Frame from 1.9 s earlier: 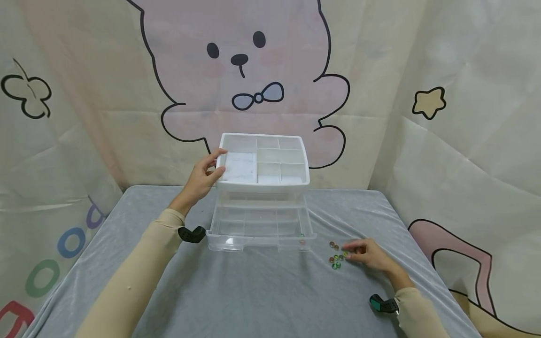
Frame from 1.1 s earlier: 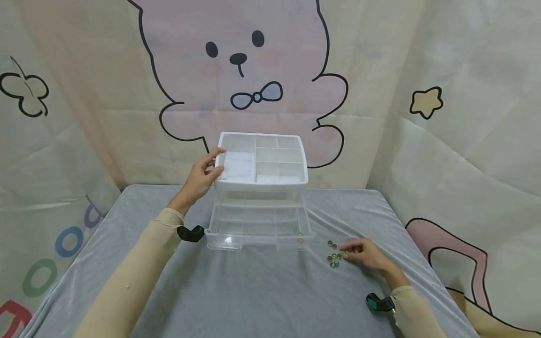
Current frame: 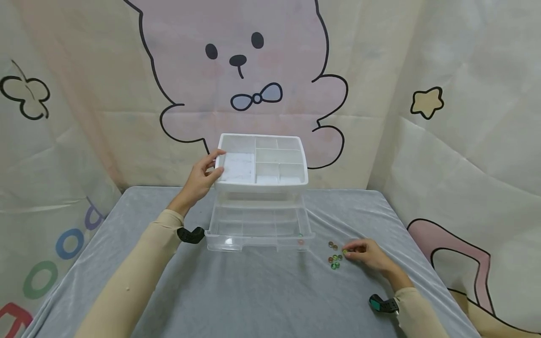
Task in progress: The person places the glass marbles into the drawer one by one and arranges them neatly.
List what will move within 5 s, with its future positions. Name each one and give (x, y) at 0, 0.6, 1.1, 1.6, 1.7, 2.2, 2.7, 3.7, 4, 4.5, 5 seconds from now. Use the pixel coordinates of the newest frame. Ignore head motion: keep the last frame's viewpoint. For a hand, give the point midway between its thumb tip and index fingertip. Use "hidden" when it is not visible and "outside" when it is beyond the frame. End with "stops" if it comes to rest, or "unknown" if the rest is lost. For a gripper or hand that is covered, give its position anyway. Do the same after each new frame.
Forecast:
yellow-green glass marble: (345, 252) (345, 242) (343, 237) (338, 232) (337, 231) (331, 229) (325, 225) (317, 219) (313, 217) (305, 219) (298, 219)
right hand: (350, 254) (351, 245) (348, 240) (342, 235) (341, 234) (335, 231) (329, 227) (322, 221) (318, 220) (309, 222) (302, 222)

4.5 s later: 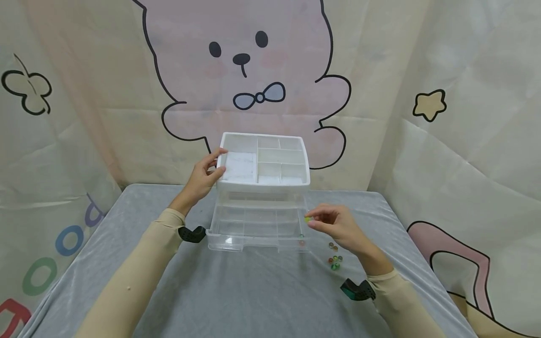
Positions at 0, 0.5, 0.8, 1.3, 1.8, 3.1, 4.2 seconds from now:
yellow-green glass marble: (307, 220) (300, 219) (297, 222) (296, 223) (295, 225) (297, 243) (297, 243)
right hand: (311, 223) (304, 223) (303, 224) (301, 227) (300, 228) (315, 220) (330, 228)

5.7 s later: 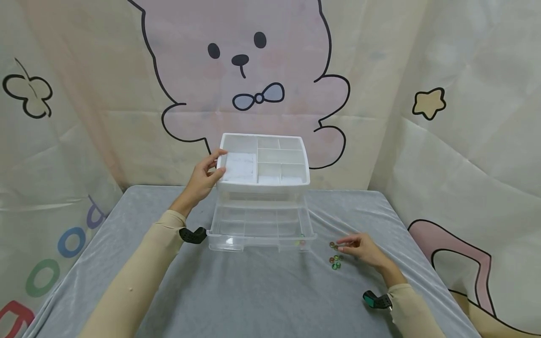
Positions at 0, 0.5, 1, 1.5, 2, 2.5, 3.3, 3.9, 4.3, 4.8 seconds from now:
orange-green glass marble: (336, 247) (336, 247) (336, 247) (336, 247) (336, 246) (337, 246) (337, 246) (338, 246) (338, 242) (337, 230)
right hand: (343, 248) (341, 250) (341, 251) (341, 250) (340, 249) (341, 249) (342, 249) (342, 249) (344, 245) (343, 233)

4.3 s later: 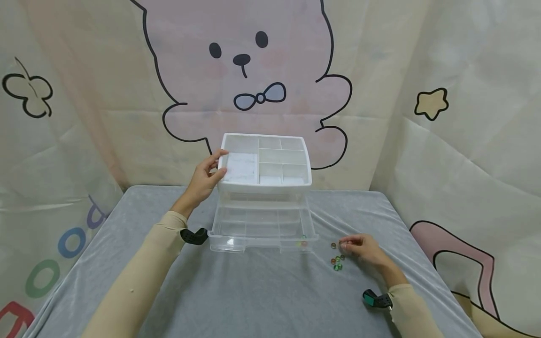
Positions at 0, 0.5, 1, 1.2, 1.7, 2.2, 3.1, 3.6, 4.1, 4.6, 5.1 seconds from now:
orange-green glass marble: (341, 243) (339, 230) (335, 225) (334, 222) (330, 215) (321, 211) (298, 209) (300, 231) stops
right hand: (346, 246) (345, 234) (341, 228) (340, 226) (336, 219) (326, 213) (302, 212) (300, 209) (312, 206) (321, 211) (327, 213)

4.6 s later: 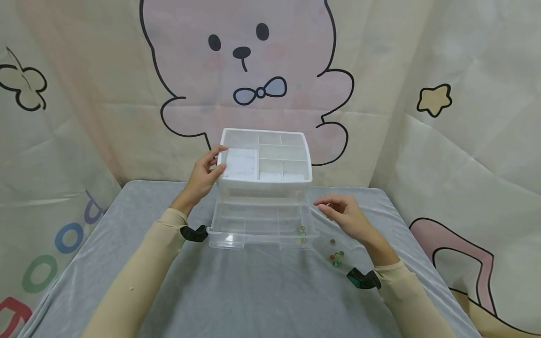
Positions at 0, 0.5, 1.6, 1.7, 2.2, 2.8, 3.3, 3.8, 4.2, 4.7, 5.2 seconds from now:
red-green glass marble: (332, 242) (332, 242) (332, 242) (332, 242) (332, 242) (332, 242) (332, 242) (334, 240) (334, 240) (336, 239) (337, 232)
right hand: (322, 208) (328, 210) (333, 226) (334, 227) (337, 234) (338, 240) (336, 242) (337, 243) (337, 242) (339, 240) (341, 234)

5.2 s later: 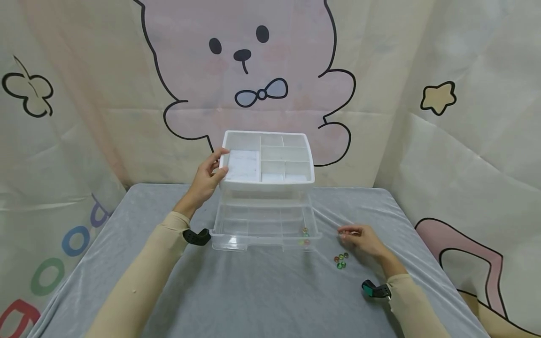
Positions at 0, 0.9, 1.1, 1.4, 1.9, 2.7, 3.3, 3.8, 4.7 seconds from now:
red-green glass marble: (340, 233) (334, 223) (333, 222) (332, 219) (328, 215) (316, 214) (303, 216) (299, 219) (300, 234)
right hand: (344, 235) (337, 226) (337, 225) (337, 222) (333, 219) (320, 216) (307, 218) (305, 219) (317, 216)

